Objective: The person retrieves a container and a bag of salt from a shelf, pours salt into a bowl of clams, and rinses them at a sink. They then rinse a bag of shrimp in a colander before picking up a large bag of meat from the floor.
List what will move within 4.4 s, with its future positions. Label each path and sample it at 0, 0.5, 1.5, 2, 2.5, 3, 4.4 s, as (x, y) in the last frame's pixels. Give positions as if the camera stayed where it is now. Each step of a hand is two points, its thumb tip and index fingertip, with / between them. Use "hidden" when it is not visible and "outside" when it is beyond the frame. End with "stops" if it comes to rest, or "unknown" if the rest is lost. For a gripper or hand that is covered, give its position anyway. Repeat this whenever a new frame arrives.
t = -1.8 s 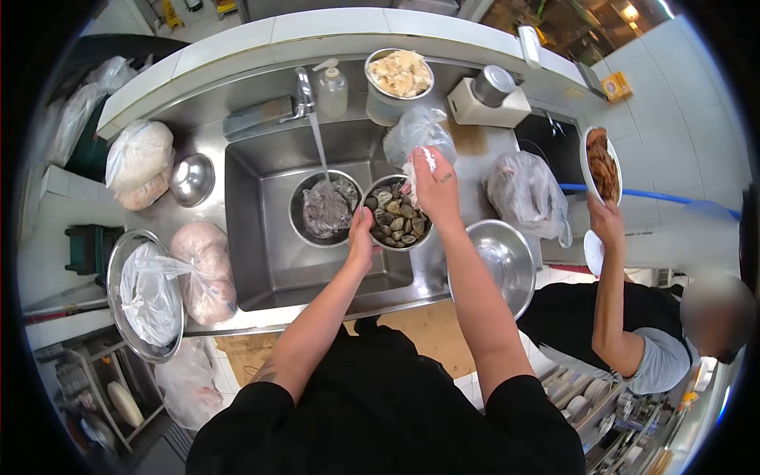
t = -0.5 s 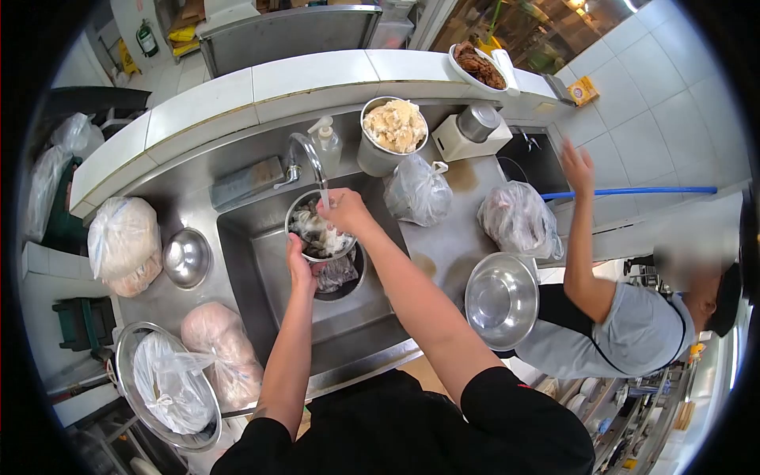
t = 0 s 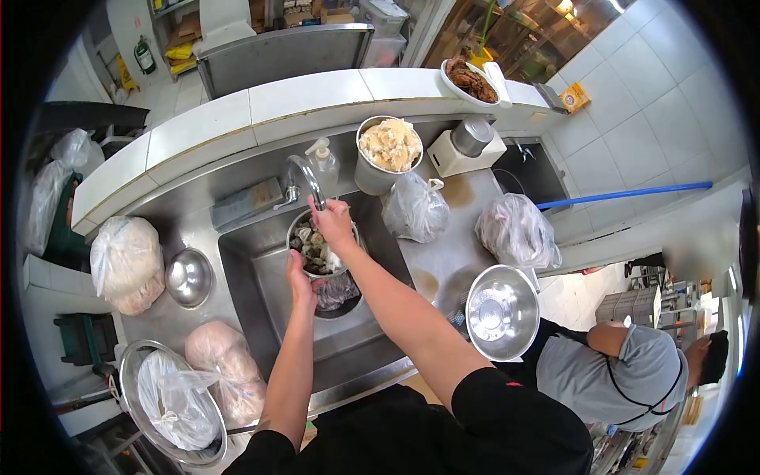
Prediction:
small steel bowl of clams: (322, 243) (323, 238) (332, 233) (332, 236) (337, 241) (346, 253) (569, 443)
left hand: (291, 250)/(303, 247) (297, 243)/(307, 239) (295, 224)/(308, 228) (263, 232)/(280, 235) (269, 202)/(279, 206) (295, 197)/(294, 191) (571, 430)/(562, 432)
right hand: (309, 203)/(315, 221) (325, 197)/(321, 208) (350, 245)/(351, 233) (352, 253)/(349, 241) (354, 261)/(361, 239) (364, 276)/(371, 254) (568, 457)/(563, 450)

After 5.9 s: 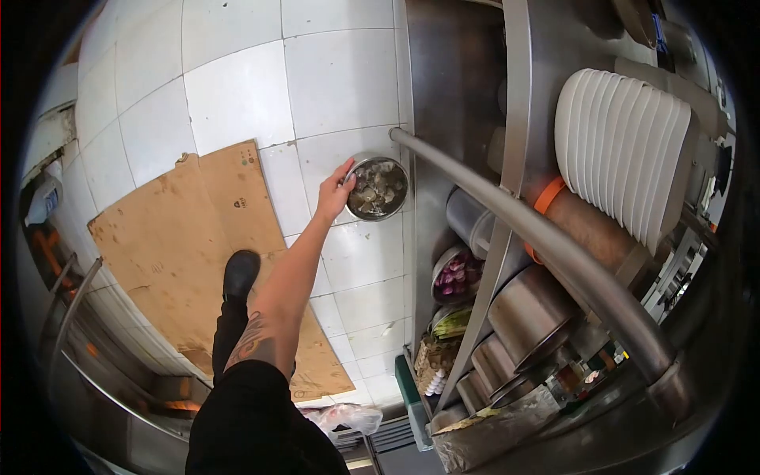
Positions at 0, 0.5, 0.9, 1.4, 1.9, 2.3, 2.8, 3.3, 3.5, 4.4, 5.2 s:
small steel bowl of clams: (375, 189) (386, 185) (393, 182) (402, 179) (402, 179) (402, 179) hidden hidden hidden hidden hidden

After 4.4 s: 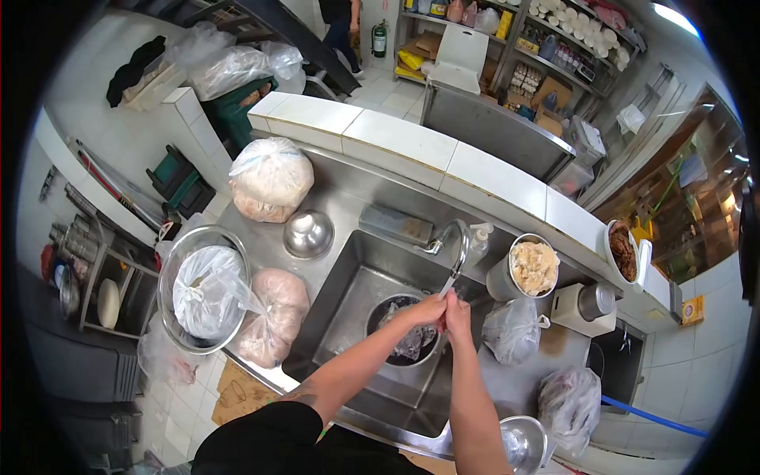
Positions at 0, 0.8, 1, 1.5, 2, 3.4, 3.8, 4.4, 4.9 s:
small knotted translucent bag of shrimp: (513, 331) (513, 331) (513, 331) (513, 331) (513, 331) (513, 331) (511, 326) (503, 343) (517, 358)
left hand: (454, 297)/(455, 308) (453, 281)/(453, 282) (468, 295)/(463, 291) (424, 289)/(432, 288) (435, 262)/(419, 255) (454, 282)/(459, 291) (465, 295)/(465, 295) (461, 312)/(463, 310) (461, 326)/(462, 322)
right hand: (453, 290)/(442, 302) (456, 290)/(444, 284) (455, 298)/(446, 293) (440, 275)/(429, 280) (435, 285)/(429, 284) (445, 294)/(439, 290) (535, 331)/(544, 327) (526, 335)/(529, 337) (551, 341)/(545, 338)

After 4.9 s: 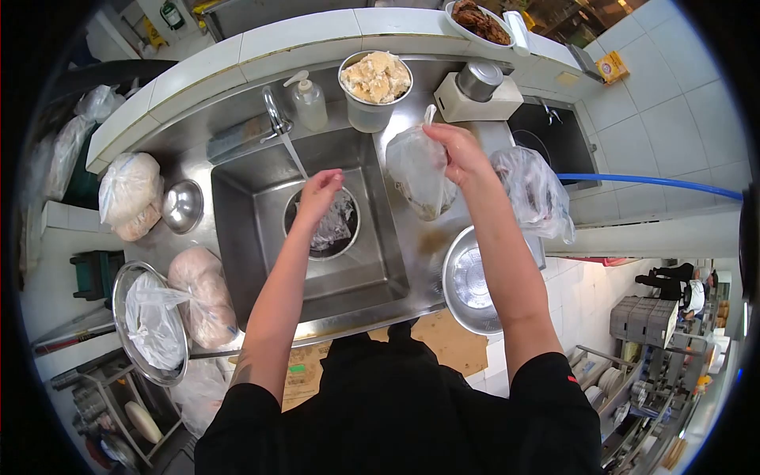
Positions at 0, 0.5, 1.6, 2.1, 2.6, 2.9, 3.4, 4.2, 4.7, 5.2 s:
small knotted translucent bag of shrimp: (420, 170) (402, 175) (392, 173) (326, 171) (329, 170) (328, 169) (327, 171) (329, 166) stops
left hand: (337, 174)/(340, 171) (354, 171)/(391, 170) (349, 156)/(365, 158) (278, 158)/(298, 158) (280, 158)/(298, 158) (278, 156)/(298, 157) (277, 158)/(296, 157) (278, 153)/(297, 153) (276, 150)/(295, 149) (275, 149)/(294, 147)
right hand: (428, 127)/(423, 129) (432, 120)/(414, 122) (427, 141)/(422, 143) (355, 143)/(351, 146) (356, 144)/(353, 146) (357, 144)/(354, 147) (356, 146)/(354, 148) (358, 139)/(356, 145) stops

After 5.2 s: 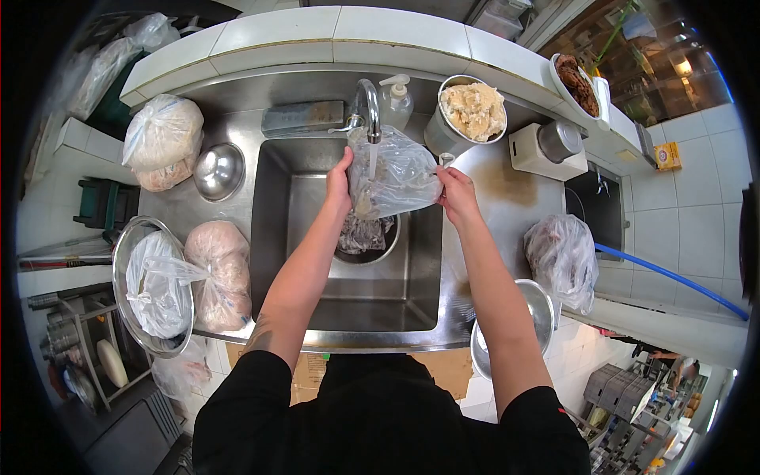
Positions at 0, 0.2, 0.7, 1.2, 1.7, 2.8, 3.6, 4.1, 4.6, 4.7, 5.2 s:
small knotted translucent bag of shrimp: (392, 173) (392, 174) (391, 175) (391, 176) (397, 188) (416, 261) (436, 244) (440, 253) (427, 254) (425, 253) (413, 246)
left hand: (348, 147)/(366, 151) (346, 147)/(365, 151) (348, 148)/(366, 152) (347, 149)/(365, 153) (345, 174)/(367, 179) (416, 240)/(433, 217) (432, 213)/(436, 207) (430, 216)/(437, 217) (412, 210)/(426, 201) (406, 209)/(423, 199) (385, 198)/(404, 187)
right hand: (439, 167)/(435, 174) (438, 167)/(434, 174) (437, 167)/(434, 174) (437, 168)/(434, 175) (438, 163)/(430, 167) (433, 238)/(423, 229) (464, 269)/(464, 259) (469, 272)/(474, 270) (469, 264)/(472, 263) (467, 262)/(470, 260) (457, 253)/(460, 251)

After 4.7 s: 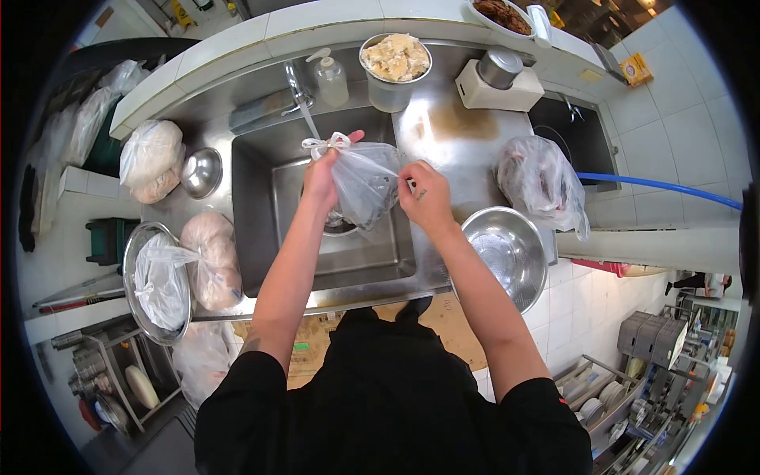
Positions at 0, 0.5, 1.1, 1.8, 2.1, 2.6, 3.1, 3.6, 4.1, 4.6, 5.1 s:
small knotted translucent bag of shrimp: (365, 183) (354, 181) (374, 172) (446, 165) (445, 163) (445, 159) (469, 134) (476, 179) (472, 203) stops
large steel colander: (498, 261) (498, 261) (498, 261) (498, 261) (498, 261) (498, 261) (475, 237) (459, 206) stops
left hand: (335, 147)/(350, 136) (321, 146)/(338, 135) (350, 141)/(365, 134) (429, 126)/(434, 123) (403, 161)/(404, 157) (420, 209)/(417, 209) (432, 228)/(429, 218) (414, 205)/(412, 195) (431, 197)/(430, 180) (460, 217)/(460, 210) (453, 187)/(450, 181)
right hand: (404, 181)/(406, 178) (390, 173)/(391, 171) (414, 165)/(415, 163) (472, 165)/(480, 165) (479, 158)/(489, 166) (459, 151)/(464, 161) (506, 108)/(501, 115) (507, 149)/(509, 160) (511, 208)/(514, 208) (472, 228)/(479, 229) (487, 236)/(490, 239)

